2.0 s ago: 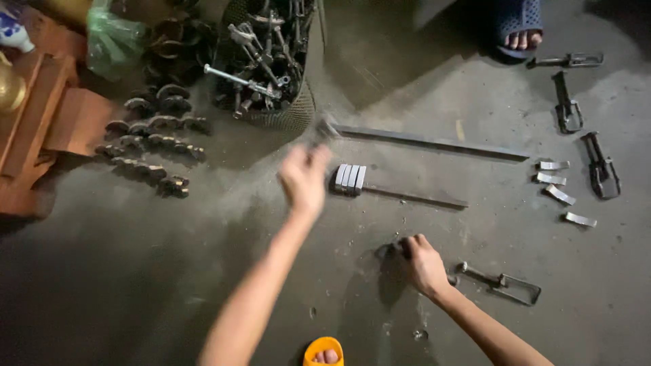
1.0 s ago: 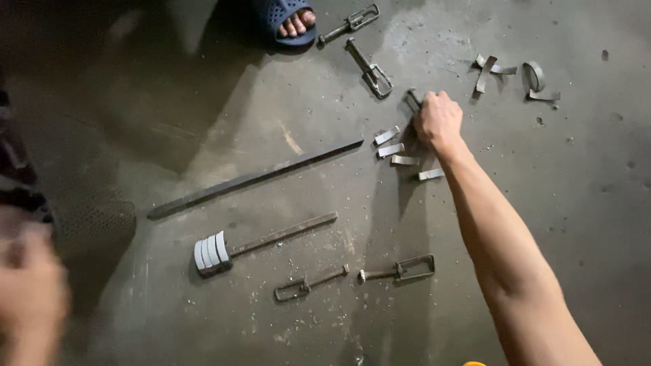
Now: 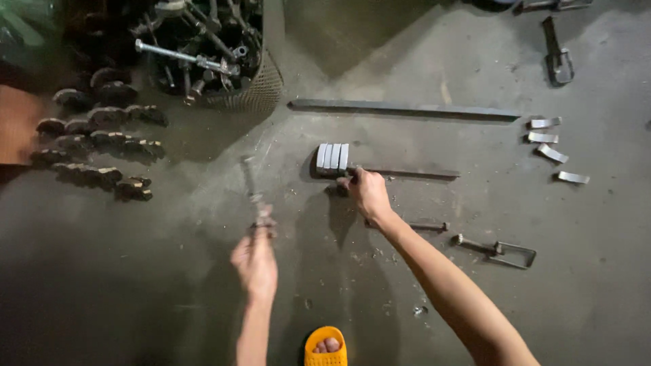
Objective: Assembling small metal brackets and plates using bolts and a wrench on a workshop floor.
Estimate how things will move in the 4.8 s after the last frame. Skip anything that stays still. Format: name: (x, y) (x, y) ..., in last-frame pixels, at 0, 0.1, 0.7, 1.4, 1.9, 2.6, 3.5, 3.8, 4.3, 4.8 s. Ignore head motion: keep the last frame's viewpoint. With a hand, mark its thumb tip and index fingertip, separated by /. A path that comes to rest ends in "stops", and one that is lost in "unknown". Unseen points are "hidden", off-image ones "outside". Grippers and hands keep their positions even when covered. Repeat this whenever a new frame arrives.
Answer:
steel loop clamp with hex bolt: (255, 195) (228, 206) (381, 173) (420, 215) (421, 221) (337, 229) (312, 246) (318, 237) (319, 224) (319, 227)
curved metal brake shoe: (344, 158) (344, 160) (447, 214) (422, 241) (412, 233) (336, 235) (325, 248) (329, 247) (323, 239) (321, 238)
long steel bar: (404, 110) (404, 110) (404, 110) (404, 110) (404, 110) (402, 105) (398, 155) (368, 214) (356, 208) (356, 208)
short steel bar: (399, 172) (399, 172) (399, 172) (399, 172) (399, 172) (399, 172) (399, 172) (399, 172) (392, 168) (418, 145)
stack of three brake shoes: (328, 158) (328, 158) (328, 158) (328, 158) (328, 158) (328, 158) (328, 158) (328, 158) (328, 158) (358, 122)
left hand: (265, 228)/(272, 223) (243, 237)/(250, 230) (375, 208)/(377, 177) (390, 215)/(401, 206) (388, 221)/(393, 209) (318, 245)/(324, 231) (307, 259)/(310, 240) (303, 252)/(307, 237) (297, 248)/(300, 242) (297, 249)/(303, 238)
right hand: (342, 178)/(354, 176) (341, 177)/(351, 176) (455, 233)/(460, 224) (414, 215)/(414, 199) (408, 222)/(419, 205) (401, 139)/(401, 125) (412, 156)/(405, 153) (385, 220)/(382, 208) (379, 170)/(376, 161) (408, 145)/(407, 136)

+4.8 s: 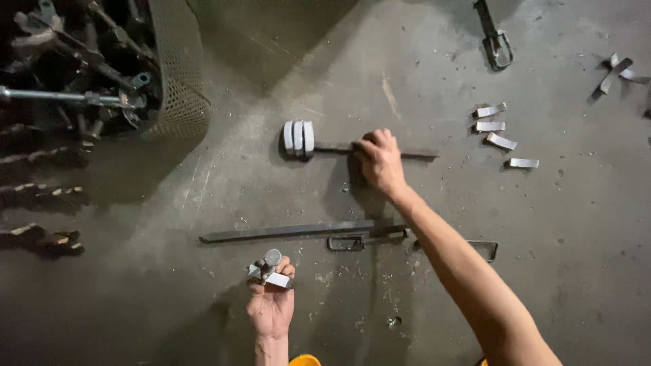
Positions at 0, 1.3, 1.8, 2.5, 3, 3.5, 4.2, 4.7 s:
steel loop clamp with hex bolt: (270, 264) (275, 236) (336, 227) (342, 226) (363, 222) (385, 254) (429, 265) (377, 231)
curved metal brake shoe: (272, 278) (275, 258) (337, 246) (342, 245) (351, 251) (357, 277) (369, 270) (369, 241)
short steel bar: (366, 153) (395, 132) stops
stack of three brake shoes: (298, 138) (327, 116) stops
small curved lining plate: (524, 163) (524, 163) (524, 163) (519, 164) (469, 206) (386, 270) (367, 256) hidden
left hand: (251, 289)/(258, 273) (255, 270)/(264, 261) (317, 248)/(324, 225) (326, 251)/(330, 229) (333, 257)/(340, 233) (342, 289)/(351, 254) (368, 280)/(369, 254) (349, 238)/(367, 226)
right hand: (358, 152)/(355, 143) (338, 142)/(352, 141) (328, 255)/(318, 230) (515, 173)/(537, 141) (484, 213)/(488, 205) (396, 293)/(407, 286) (390, 282)/(394, 268) (378, 264)/(375, 237)

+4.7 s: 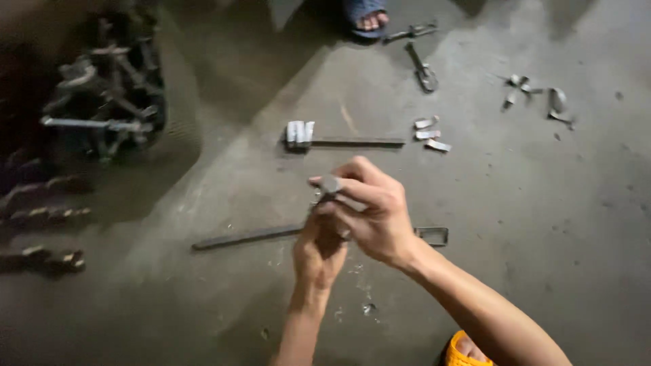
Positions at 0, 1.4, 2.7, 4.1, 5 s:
steel loop clamp with hex bolt: (329, 195) (342, 190) (359, 207) (357, 210) (360, 235)
curved metal brake shoe: (331, 216) (327, 215) (350, 224) (349, 230) (323, 234)
small curved lining plate: hidden (330, 214) hidden hidden (328, 233)
curved thin metal strip: (556, 100) (374, 224) (346, 228) (347, 234) hidden
left hand: (315, 214)/(328, 204) (312, 217)/(325, 197) (328, 218)/(341, 201) (323, 222)/(342, 207) (330, 239)/(332, 226)
right hand: (323, 206)/(316, 181) (385, 238)/(390, 216) (364, 213)/(353, 184) (348, 221)/(342, 201) (388, 243)/(401, 233)

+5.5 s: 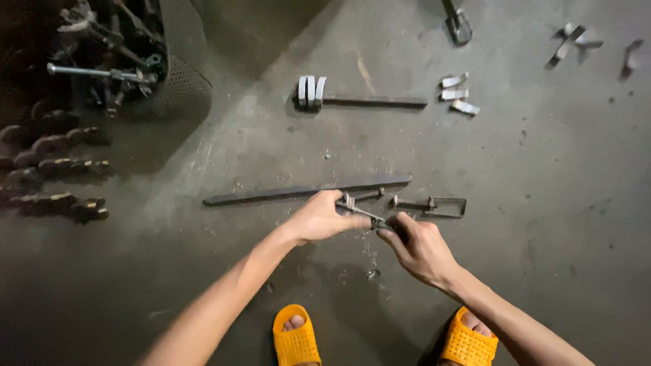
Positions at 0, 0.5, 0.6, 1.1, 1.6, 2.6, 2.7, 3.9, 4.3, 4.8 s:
steel loop clamp with hex bolt: (364, 213) (372, 218) (373, 218) (365, 217) (366, 217) (366, 218) (365, 219) (302, 192) (308, 194) (316, 193)
curved metal brake shoe: (343, 204) (356, 206) (356, 207) (348, 207) (348, 207) (349, 206) (348, 207) (332, 223) (339, 227) (348, 229)
small curved lining plate: (348, 202) (362, 204) (362, 205) (355, 205) (355, 205) (355, 204) (355, 205) (332, 210) (339, 214) (349, 214)
steel wrench: (395, 227) (401, 234) (409, 231) (398, 226) (395, 230) (399, 233) (404, 232) (434, 243) (532, 278) (414, 227)
left hand: (356, 217)/(341, 216) (358, 220)/(357, 194) (359, 220)/(357, 193) (351, 220)/(350, 191) (351, 218)/(347, 203) (353, 222)/(347, 190) (353, 222)/(345, 195) (312, 212)/(349, 215) (320, 215)/(357, 219) (331, 218)/(363, 219)
right hand: (382, 233)/(397, 232) (393, 231)/(405, 239) (395, 234)/(405, 235) (389, 229)/(396, 227) (389, 228)/(399, 234) (390, 234)/(392, 239) (393, 232)/(390, 234) (442, 222)/(427, 194) (447, 225)/(444, 204) (450, 237)/(444, 208)

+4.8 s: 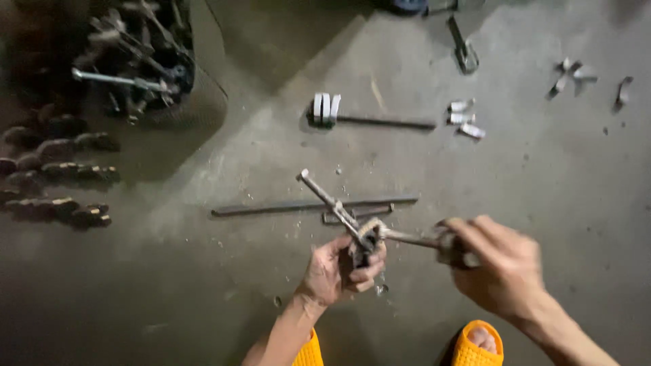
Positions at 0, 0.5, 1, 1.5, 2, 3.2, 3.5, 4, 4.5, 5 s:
steel loop clamp with hex bolt: (335, 207) (334, 208) (349, 208) (382, 222) (384, 224) (366, 221) (373, 216) (380, 215) (387, 210) (391, 204)
curved metal brake shoe: (366, 244) (366, 244) (358, 238) (362, 211) (363, 219) (362, 219) (361, 220) (368, 223) (381, 229) (380, 224)
small curved lining plate: (367, 230) (365, 229) (366, 218) (367, 209) (369, 217) hidden hidden hidden hidden hidden
steel wrench: (432, 244) (579, 288) (443, 222) (425, 235) (419, 235) hidden hidden hidden hidden hidden
left hand: (349, 233)/(381, 235) (349, 233)/(381, 237) (357, 225)/(368, 231) (366, 229)/(353, 194) (368, 238)/(357, 203) (384, 231)/(379, 214) (372, 221)/(373, 206) (393, 231)/(385, 212) (382, 225)/(387, 205) (363, 223)/(378, 209)
right hand: (467, 255)/(464, 227) (496, 237)/(500, 229) (442, 232)/(449, 214) (410, 236)/(426, 242) (412, 234)/(415, 236) (375, 231)/(373, 210) (372, 222)/(374, 205) (379, 224)/(383, 210) (387, 215)/(388, 201) (389, 216)/(384, 195)

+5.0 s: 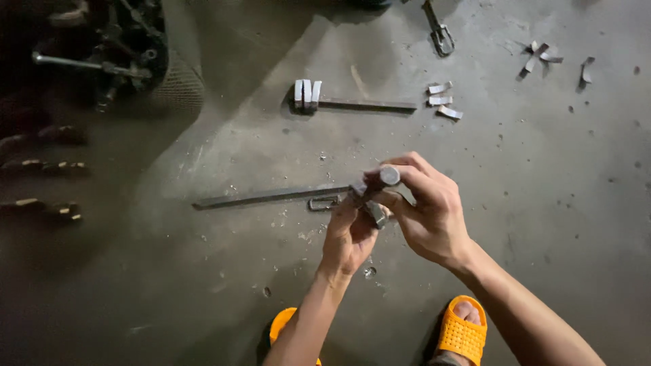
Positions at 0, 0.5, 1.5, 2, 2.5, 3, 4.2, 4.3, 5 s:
steel loop clamp with hex bolt: (379, 184) (371, 193) (384, 192) (389, 187) (359, 194) (279, 213) (387, 173) (395, 177) (368, 173)
curved metal brake shoe: (369, 206) (359, 205) (361, 207) (365, 202) (314, 213) (281, 221) (357, 191) (361, 193) (354, 191)
small curved lining plate: hidden hidden (363, 205) (366, 201) (317, 215) (285, 224) hidden hidden hidden
curved thin metal strip: (373, 209) (352, 194) (393, 213) (466, 149) stops
curved thin metal strip: (535, 58) (535, 58) (535, 58) (535, 58) (535, 58) (535, 58) (355, 185) (358, 187) (348, 185)
left hand: (352, 206)/(366, 192) (344, 205)/(356, 190) (348, 212)/(359, 193) (347, 201)/(361, 187) (343, 195)/(351, 185) (265, 209)/(286, 201) (349, 195)/(353, 180) (356, 197)/(360, 183) (346, 192)/(356, 174)
right hand: (379, 194)/(373, 172) (366, 208)/(363, 172) (404, 215)/(412, 203) (414, 199)/(420, 165) (361, 203)/(357, 164) (514, 80)/(525, 89) (372, 205)/(380, 192) (374, 203)/(384, 190) (369, 183)/(366, 164)

